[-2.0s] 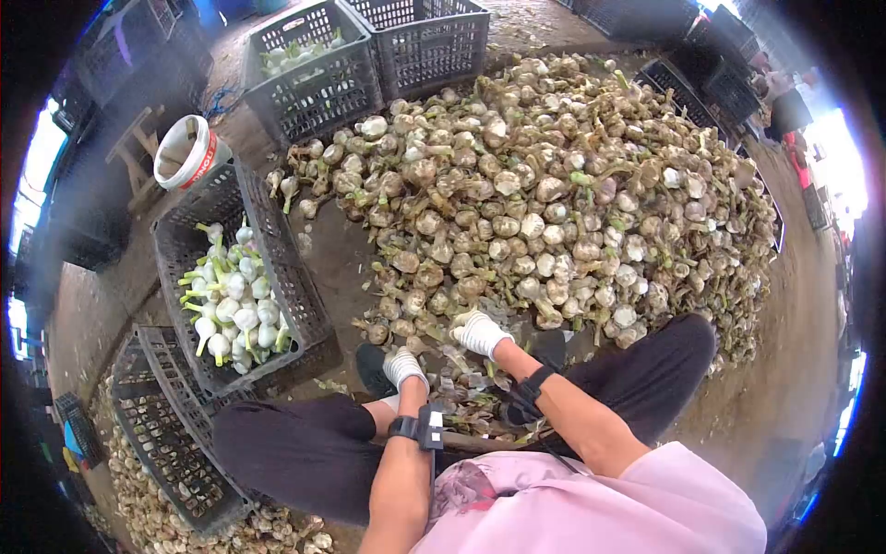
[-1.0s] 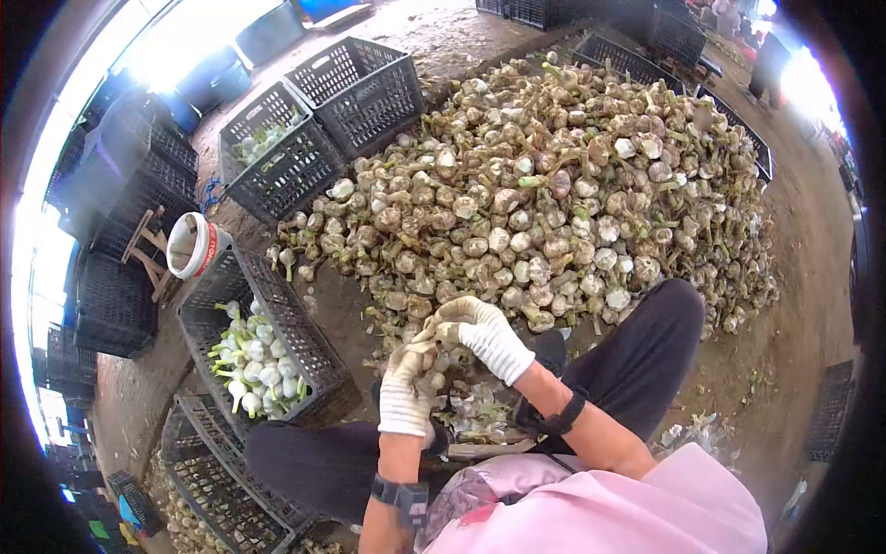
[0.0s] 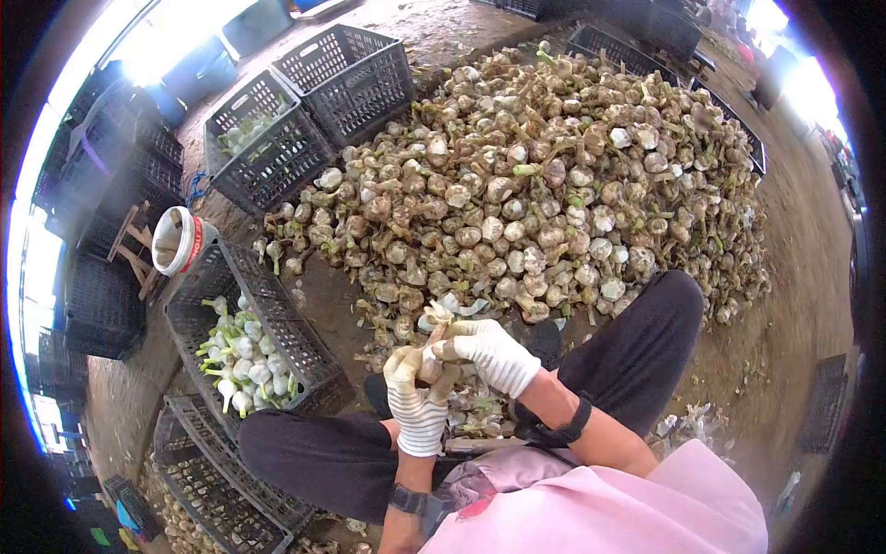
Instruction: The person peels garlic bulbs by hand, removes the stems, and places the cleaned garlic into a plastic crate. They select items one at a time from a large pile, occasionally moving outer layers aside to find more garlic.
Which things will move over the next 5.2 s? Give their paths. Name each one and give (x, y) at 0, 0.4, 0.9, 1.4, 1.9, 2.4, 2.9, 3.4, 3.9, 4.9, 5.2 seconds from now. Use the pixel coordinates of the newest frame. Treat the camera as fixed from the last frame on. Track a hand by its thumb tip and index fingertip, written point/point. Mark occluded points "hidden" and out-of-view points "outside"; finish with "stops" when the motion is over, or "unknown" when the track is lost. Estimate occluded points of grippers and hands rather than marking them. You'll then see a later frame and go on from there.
garlic bulb: (431, 363) (423, 362) (412, 364) (435, 358) (423, 351) (437, 365) (420, 362) (415, 359) (420, 361) (400, 346) (410, 360)
left hand: (452, 372)/(419, 356) (415, 360)/(421, 358) (396, 353)/(405, 346) (428, 353)/(436, 345) (417, 363)/(411, 338) (429, 356)/(448, 347) (403, 349)/(404, 355) (388, 349)/(397, 351) (391, 351)/(400, 352) (378, 354)/(389, 351) (390, 345)/(385, 349)
right hand: (443, 348)/(432, 345) (442, 350)/(431, 341) (440, 360)/(432, 359) (457, 350)/(442, 343) (446, 353)/(432, 338) (455, 354)/(440, 345) (441, 360)/(436, 332) (456, 359)/(440, 340) (453, 345)/(445, 330) (443, 359)/(432, 344) (418, 355)/(417, 347)

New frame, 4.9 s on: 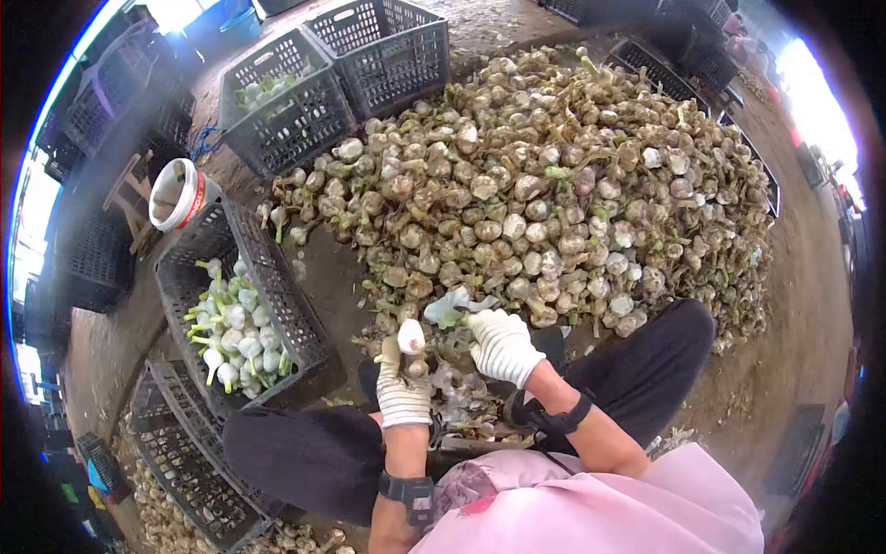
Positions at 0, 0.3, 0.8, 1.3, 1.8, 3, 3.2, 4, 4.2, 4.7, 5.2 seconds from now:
garlic bulb: (411, 338) (425, 355) (424, 371) (425, 364) (413, 357) (376, 236) hidden hidden hidden hidden hidden
garlic bulb: hidden hidden hidden hidden hidden hidden hidden (424, 319) (413, 316) (439, 345) (446, 354)
left hand: (387, 343)/(399, 341) (405, 337)/(397, 340) (414, 338)/(408, 347) (410, 340)/(407, 352) (393, 336)/(390, 350) (391, 342)/(394, 346) (394, 345)/(393, 350) (374, 352)/(377, 355) (398, 335)/(409, 331) (422, 336)/(433, 321) (438, 353)/(432, 334)
right hand: (460, 358)/(448, 340) (437, 352)/(434, 342) (440, 350)/(433, 354) (452, 360)/(442, 343) (442, 359)/(432, 336) (366, 239)/(369, 229) (272, 135)/(280, 113) (425, 316)/(425, 309) (437, 321)/(431, 317) (463, 350)/(459, 328) (467, 342)/(457, 336)

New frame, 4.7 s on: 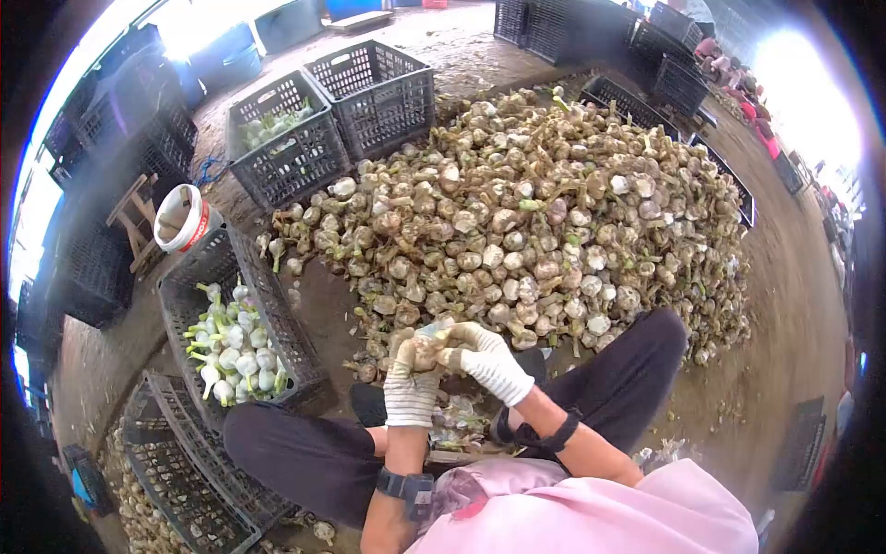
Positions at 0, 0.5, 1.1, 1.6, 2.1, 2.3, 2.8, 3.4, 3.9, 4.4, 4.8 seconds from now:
garlic bulb: (424, 352) (430, 360) (424, 366) (429, 363) (434, 356) (433, 370) (431, 367) (417, 379) (413, 375) stops
left hand: (409, 344)/(418, 333) (422, 358)/(418, 344) (412, 352)/(417, 351) (415, 353)/(419, 350) (416, 345)/(419, 343) (410, 346)/(423, 351) (411, 347)/(409, 347) (398, 351)/(410, 352) (397, 350)/(402, 358) (385, 354)/(386, 360) (393, 354)/(382, 360)
right hand: (444, 354)/(441, 336) (448, 348)/(440, 344) (440, 358)/(432, 349) (443, 361)/(433, 353) (448, 357)/(440, 349) (451, 361)/(441, 358) (443, 368)/(440, 332) (440, 384)/(437, 379) (438, 388)/(429, 378) (441, 374)/(440, 353) (452, 377)/(445, 363)

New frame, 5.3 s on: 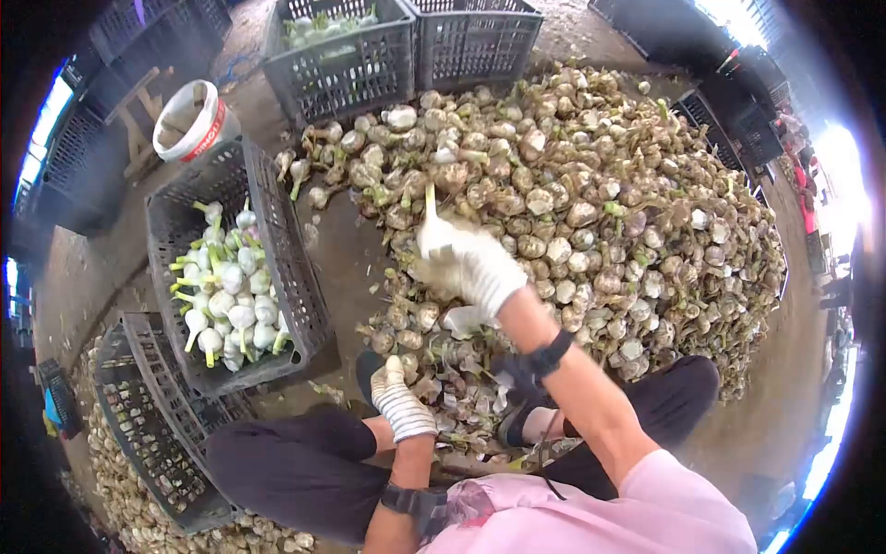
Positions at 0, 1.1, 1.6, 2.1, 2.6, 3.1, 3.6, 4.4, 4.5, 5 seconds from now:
garlic bulb with green stem: hidden (495, 382) (514, 394) (480, 387) (494, 409) (489, 394) (499, 390) (478, 390) (482, 386) (487, 383)
left hand: (393, 358)/(395, 363) (501, 383)/(484, 355) (520, 398)/(508, 369) (455, 367)/(479, 367) (490, 399)/(491, 385) (466, 357)/(494, 362) (487, 368)/(484, 350) (451, 371)/(465, 369) (457, 374)/(466, 363) (463, 369)/(476, 356)
right hand: (443, 255)/(435, 244) (523, 362)/(514, 354) (538, 381)/(526, 371) (511, 369)/(505, 357) (514, 403)/(506, 395) (520, 396)/(508, 375) (534, 400)/(522, 379) (484, 417)/(482, 391) (507, 405)/(499, 374) (537, 377)/(522, 364)

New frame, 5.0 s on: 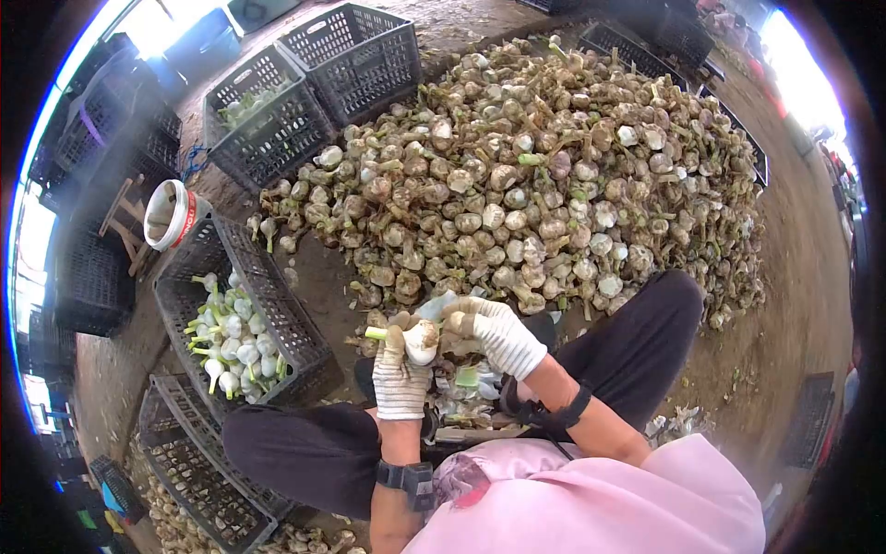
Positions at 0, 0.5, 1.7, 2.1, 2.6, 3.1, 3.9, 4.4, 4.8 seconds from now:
left hand: (390, 331)/(405, 320) (397, 327)/(402, 325) (392, 329)/(401, 327) (396, 331)/(410, 329) (393, 330)/(406, 328) (415, 332)/(415, 318) (399, 334)/(411, 327) (383, 332)/(404, 321) (374, 333)/(396, 330)
right hand: (452, 321)/(444, 316) (439, 339)/(434, 328) (439, 342)/(433, 323) (434, 334)/(434, 323) (439, 340)/(436, 319) (444, 320)/(439, 320) (446, 352)/(443, 356) (433, 353)/(429, 341) (444, 334)/(434, 321)

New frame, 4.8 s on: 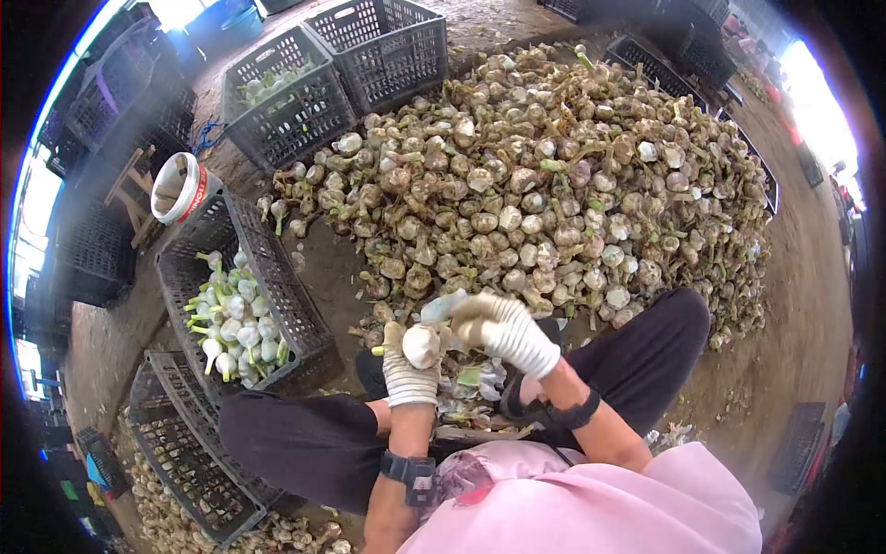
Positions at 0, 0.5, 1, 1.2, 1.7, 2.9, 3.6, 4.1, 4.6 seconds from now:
garlic bulb with green stem: (419, 345) (422, 356) (415, 349) (417, 345) (428, 346) (423, 351) (418, 346) (416, 354) (441, 328)
left hand: (384, 325)/(407, 324) (394, 331)/(408, 334) (383, 326)/(401, 329) (378, 324)/(399, 330) (388, 320)/(412, 329) (383, 327)/(407, 342) (406, 327)/(421, 331) (359, 330)/(391, 343) (405, 326)/(401, 323)
right hand: (462, 331)/(452, 318) (432, 352)/(431, 346) (441, 345)/(438, 344) (447, 340)/(443, 333) (446, 338)/(445, 333) (442, 352)/(434, 330) (440, 306)/(434, 310) (437, 291)/(434, 302) (445, 295)/(430, 310)

